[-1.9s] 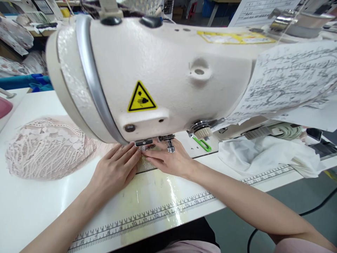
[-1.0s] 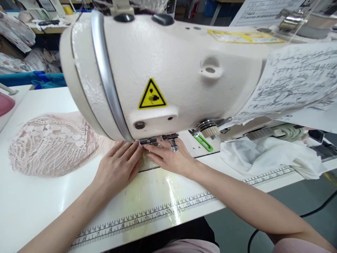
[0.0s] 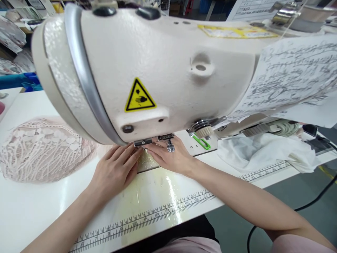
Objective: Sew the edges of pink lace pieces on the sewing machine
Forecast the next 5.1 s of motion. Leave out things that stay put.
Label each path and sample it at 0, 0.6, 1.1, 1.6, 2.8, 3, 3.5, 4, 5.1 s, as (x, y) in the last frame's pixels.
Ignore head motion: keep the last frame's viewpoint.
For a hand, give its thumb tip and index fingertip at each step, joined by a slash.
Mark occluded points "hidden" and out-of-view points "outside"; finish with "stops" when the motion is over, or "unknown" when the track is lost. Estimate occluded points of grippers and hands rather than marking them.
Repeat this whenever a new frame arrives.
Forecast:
pink lace piece: (120, 148) (120, 147) (119, 147) (120, 146) (123, 145) (128, 145) (119, 147) (115, 148) hidden
pink lace piece: (45, 150) (45, 150) (45, 150) (45, 150) (45, 150) (45, 150) (45, 150) (44, 155) (138, 182)
left hand: (136, 162)/(142, 149) (136, 161)/(143, 148) (137, 161)/(142, 147) (137, 160)/(140, 146) (136, 159)/(134, 143) (136, 158)/(131, 143) (98, 151)/(97, 136) (39, 167)/(64, 157) (140, 169)/(145, 150)
right hand: (151, 148)/(145, 145) (151, 149)/(144, 147) (151, 148)/(145, 147) (153, 148)/(144, 146) (154, 149)/(143, 145) (154, 147)/(144, 145) (153, 149)/(145, 145) (153, 150)/(145, 147) (157, 148)/(153, 155)

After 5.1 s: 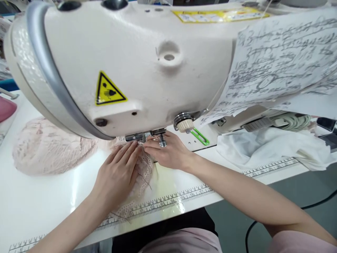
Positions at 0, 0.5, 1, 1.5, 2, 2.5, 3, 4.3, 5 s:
pink lace piece: (134, 176) (134, 169) (134, 169) (133, 167) (122, 162) (124, 155) (129, 157) (126, 159) (129, 157)
left hand: (136, 164)/(141, 146) (132, 153)/(137, 139) (132, 153)/(138, 139) (132, 154)/(139, 138) (107, 207)/(119, 200) (120, 168)/(130, 158) (129, 160)/(140, 148) (119, 159)/(137, 143) (127, 159)/(135, 142)
right hand: (152, 144)/(149, 150) (149, 143)/(144, 144) (149, 142)/(143, 143) (149, 143)/(143, 143) (153, 148)/(142, 152) (148, 153)/(144, 158) (147, 151)/(143, 157) (137, 159)/(137, 159) (145, 147)/(143, 152)

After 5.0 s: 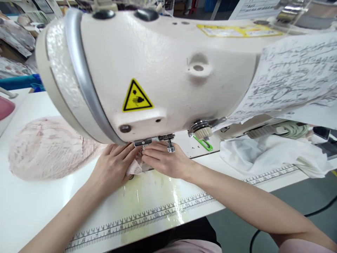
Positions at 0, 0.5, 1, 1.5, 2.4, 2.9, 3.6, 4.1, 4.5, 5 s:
pink lace piece: (133, 162) (136, 159) (136, 159) (136, 157) (134, 156) (133, 154) (131, 154) (132, 154) stops
left hand: (131, 163)/(140, 146) (135, 163)/(140, 145) (136, 161)/(143, 146) (132, 164)/(144, 151) (133, 163)/(140, 150) (135, 164)/(141, 149) (137, 162)/(140, 148) (137, 160)/(140, 147) (136, 159)/(140, 147) (131, 159)/(139, 154)
right hand: (151, 151)/(148, 157) (154, 147)/(150, 152) (153, 146)/(151, 151) (150, 151)/(146, 154) (145, 157)/(145, 160) (152, 151)/(148, 155) (153, 148)/(149, 150) (155, 147)/(149, 148) stops

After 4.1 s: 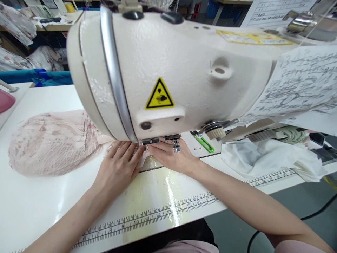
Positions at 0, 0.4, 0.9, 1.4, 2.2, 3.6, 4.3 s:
left hand: (141, 158)/(144, 146) (140, 158)/(144, 146) (135, 158)/(143, 153) (134, 157)/(141, 154) (134, 163)/(133, 167) (138, 165)/(142, 146) (143, 165)/(144, 147)
right hand: (159, 146)/(153, 147) (160, 146)/(152, 147) (159, 146)/(154, 149) (156, 148)/(154, 151) (146, 161)/(144, 162) (144, 169)/(148, 170) (154, 154)/(151, 160)

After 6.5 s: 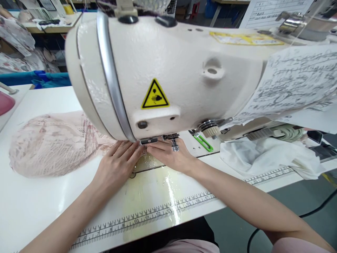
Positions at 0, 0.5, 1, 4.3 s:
pink lace piece: (129, 148) (127, 145) (126, 146) (121, 143)
left hand: (135, 157)/(144, 146) (136, 156)/(145, 146) (135, 156)/(145, 148) (73, 149)/(76, 154)
right hand: (156, 145)/(149, 148) (159, 143)/(150, 140) (152, 145)/(147, 142) (153, 143)/(157, 147)

